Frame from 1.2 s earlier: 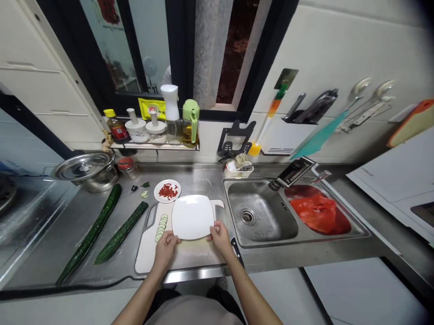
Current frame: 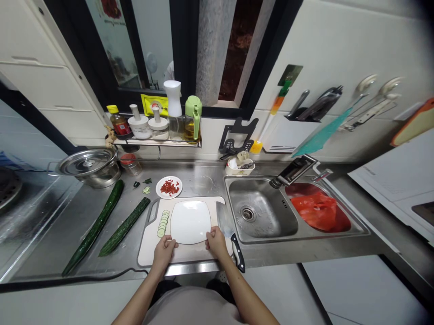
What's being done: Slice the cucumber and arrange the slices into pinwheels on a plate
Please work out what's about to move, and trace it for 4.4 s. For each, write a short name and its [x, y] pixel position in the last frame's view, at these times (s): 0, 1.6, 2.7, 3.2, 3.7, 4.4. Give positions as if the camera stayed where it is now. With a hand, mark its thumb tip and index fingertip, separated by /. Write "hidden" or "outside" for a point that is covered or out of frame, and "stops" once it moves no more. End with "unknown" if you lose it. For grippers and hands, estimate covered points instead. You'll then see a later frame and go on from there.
thin cucumber slice: [161, 234] hidden [185, 220] stops
right hand: [207, 233]/[210, 231] [214, 227]/[215, 219] [190, 219]/[187, 218] [190, 224]/[190, 223] [189, 223]/[190, 229] [191, 220]/[191, 223]

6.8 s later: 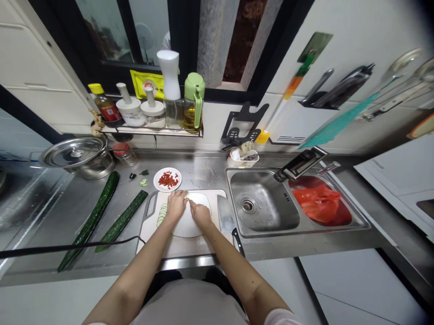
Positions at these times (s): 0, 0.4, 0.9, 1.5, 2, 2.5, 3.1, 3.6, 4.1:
left hand: [187, 197]/[188, 192] [187, 197]/[188, 192] [188, 197]/[188, 192] [187, 198]/[188, 193] [187, 198]/[188, 193] [187, 198]/[188, 193] [165, 202]/[164, 196] [158, 225]/[154, 226] [158, 225]/[156, 226]
right hand: [192, 206]/[190, 200] [192, 206]/[190, 200] [194, 204]/[193, 198] [207, 208]/[209, 205] [194, 211]/[192, 203] [194, 211]/[192, 203] [198, 213]/[198, 205] [203, 217]/[202, 211] [205, 220]/[202, 214]

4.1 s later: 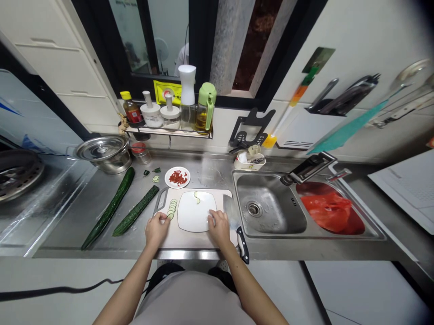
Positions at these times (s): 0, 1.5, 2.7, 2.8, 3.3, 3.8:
thin cucumber slice: [170, 217] [189, 206] [192, 205] [192, 207] [195, 207] [197, 199]
left hand: [168, 217]/[166, 218] [191, 207]/[189, 200] [193, 206]/[190, 195] [193, 207]/[190, 197] [194, 206]/[192, 204] [194, 199]/[194, 197]
right hand: [211, 216]/[209, 211] [194, 209]/[192, 210] [195, 207]/[194, 210] [195, 208]/[194, 210] [198, 207]/[198, 207] [201, 198]/[200, 196]

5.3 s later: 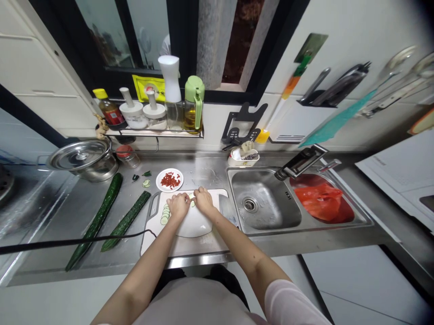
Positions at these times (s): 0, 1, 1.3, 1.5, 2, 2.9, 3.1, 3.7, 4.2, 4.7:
thin cucumber slice: [164, 220] [164, 220] [164, 220] [164, 220] [164, 220] [164, 220] [164, 220] [165, 218] [180, 210] [186, 211]
left hand: [189, 198]/[188, 200] [189, 199]/[188, 199] [189, 199]/[188, 199] [189, 199]/[188, 199] [188, 199]/[188, 200] [162, 225]/[158, 223] [163, 225]/[160, 224] [163, 221]/[162, 222] [177, 210]/[174, 209] [179, 209]/[178, 209]
right hand: [194, 197]/[194, 195] [196, 197]/[198, 196] [196, 197]/[197, 196] [197, 196]/[197, 196] [203, 202]/[201, 202] [208, 224]/[204, 224] [209, 226]/[205, 227] [211, 228]/[208, 228] [198, 210]/[196, 208] [190, 209]/[189, 211]

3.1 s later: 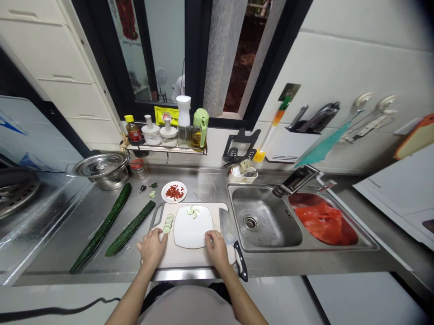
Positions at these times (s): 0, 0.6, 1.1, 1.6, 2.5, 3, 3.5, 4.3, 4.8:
thin cucumber slice: [167, 229] [168, 227] [183, 216] [189, 217] [189, 215] [190, 219] [191, 220] [203, 226] [203, 226]
left hand: [165, 233]/[162, 233] [166, 229]/[164, 231] [181, 215]/[178, 215] [183, 214]/[182, 216] [188, 220]/[186, 211] [191, 219]/[185, 209] [192, 219]/[187, 209] [200, 225]/[201, 221] [201, 224]/[203, 221]
right hand: [209, 236]/[205, 237] [211, 238]/[207, 238] [199, 217]/[198, 215] [193, 215]/[191, 217] [191, 221]/[190, 222] [192, 220]/[192, 222] [194, 221]/[194, 222] [207, 225]/[206, 228] [205, 231]/[205, 229]

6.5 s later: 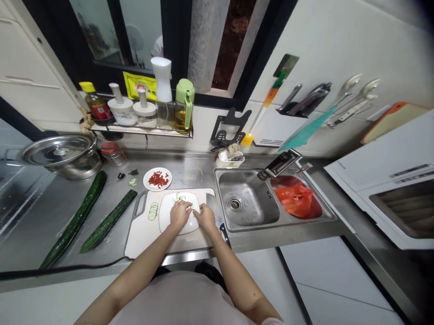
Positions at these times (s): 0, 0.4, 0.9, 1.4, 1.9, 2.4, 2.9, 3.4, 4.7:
thin cucumber slice: [153, 216] [153, 216] [153, 216] [153, 216] [153, 216] [153, 216] [153, 216] [152, 213] [171, 209]
left hand: [190, 207]/[192, 205] [190, 207]/[192, 205] [191, 207]/[191, 205] [191, 207]/[191, 205] [189, 207]/[190, 205] [153, 223]/[155, 220] [150, 217]/[146, 216] [153, 210]/[150, 212] [164, 207]/[168, 211]
right hand: [195, 210]/[199, 208] [194, 211]/[199, 209] [194, 211]/[199, 209] [194, 212]/[199, 209] [197, 210]/[201, 207] [200, 211]/[199, 212] [200, 213]/[198, 213] [201, 213]/[199, 214] [175, 206]/[176, 209]

